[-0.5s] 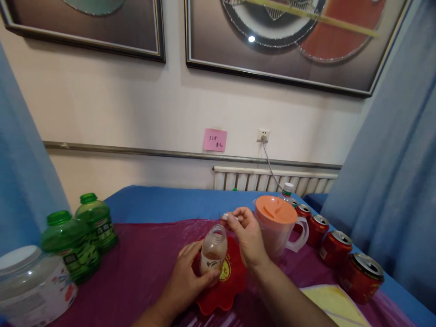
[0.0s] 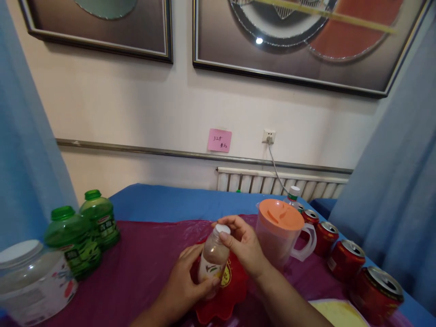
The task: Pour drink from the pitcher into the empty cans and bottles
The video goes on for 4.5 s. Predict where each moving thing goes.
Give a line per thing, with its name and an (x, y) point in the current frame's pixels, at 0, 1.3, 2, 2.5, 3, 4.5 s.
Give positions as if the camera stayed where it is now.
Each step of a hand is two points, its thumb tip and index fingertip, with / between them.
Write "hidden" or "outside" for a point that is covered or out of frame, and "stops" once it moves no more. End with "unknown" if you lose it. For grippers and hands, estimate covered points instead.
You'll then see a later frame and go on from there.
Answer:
right hand: (218, 237)/(219, 226) (212, 245)/(220, 222) (232, 230)/(225, 213) (214, 240)/(224, 219) (224, 230)/(224, 220) (225, 242)/(216, 228)

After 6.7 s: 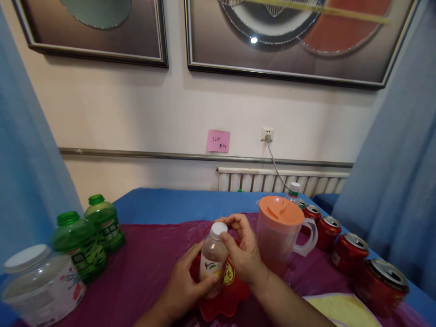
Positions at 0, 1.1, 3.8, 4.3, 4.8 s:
clear bottle with white and yellow label: (214, 260) (356, 272) (300, 221) stops
white bottle cap: (219, 229) (364, 230) (303, 200) stops
clear bottle with red fruit label: (44, 287) hidden (100, 246) (212, 250) (214, 246)
white bottle cap: (27, 256) hidden (151, 230) (239, 244) (243, 241)
left hand: (216, 274)/(213, 241) (206, 249)/(206, 231) unknown
right hand: (222, 233)/(225, 224) (341, 232)/(348, 226) (151, 237)/(157, 218) (240, 245)/(238, 238) (242, 258)/(238, 234)

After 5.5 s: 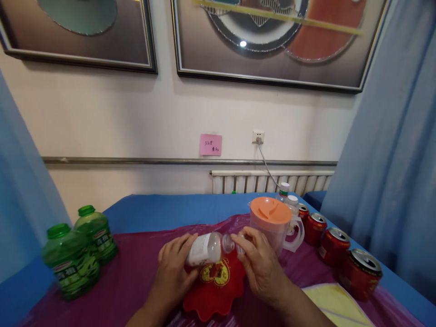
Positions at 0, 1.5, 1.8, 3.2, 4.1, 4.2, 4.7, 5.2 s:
clear bottle with red fruit label: (206, 249) (207, 251) (208, 253) (211, 260) stops
white bottle cap: (240, 251) (260, 325) stops
clear pitcher with orange lid: (268, 230) (264, 230) hidden (255, 217) (254, 214) stops
left hand: (195, 262)/(197, 236) (209, 270)/(208, 246) (209, 273)/(208, 250) (211, 285)/(212, 257) stops
right hand: (245, 255)/(233, 238) (287, 207)/(292, 224) unknown

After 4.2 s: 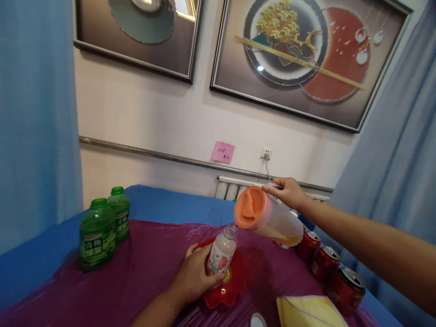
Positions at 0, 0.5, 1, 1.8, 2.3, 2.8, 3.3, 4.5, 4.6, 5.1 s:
right hand: (261, 188)/(280, 193) (261, 186)/(280, 192) (261, 187)/(281, 191) (259, 186)/(278, 190) (259, 185)/(279, 189) (259, 185)/(279, 188) (259, 184)/(279, 188) stops

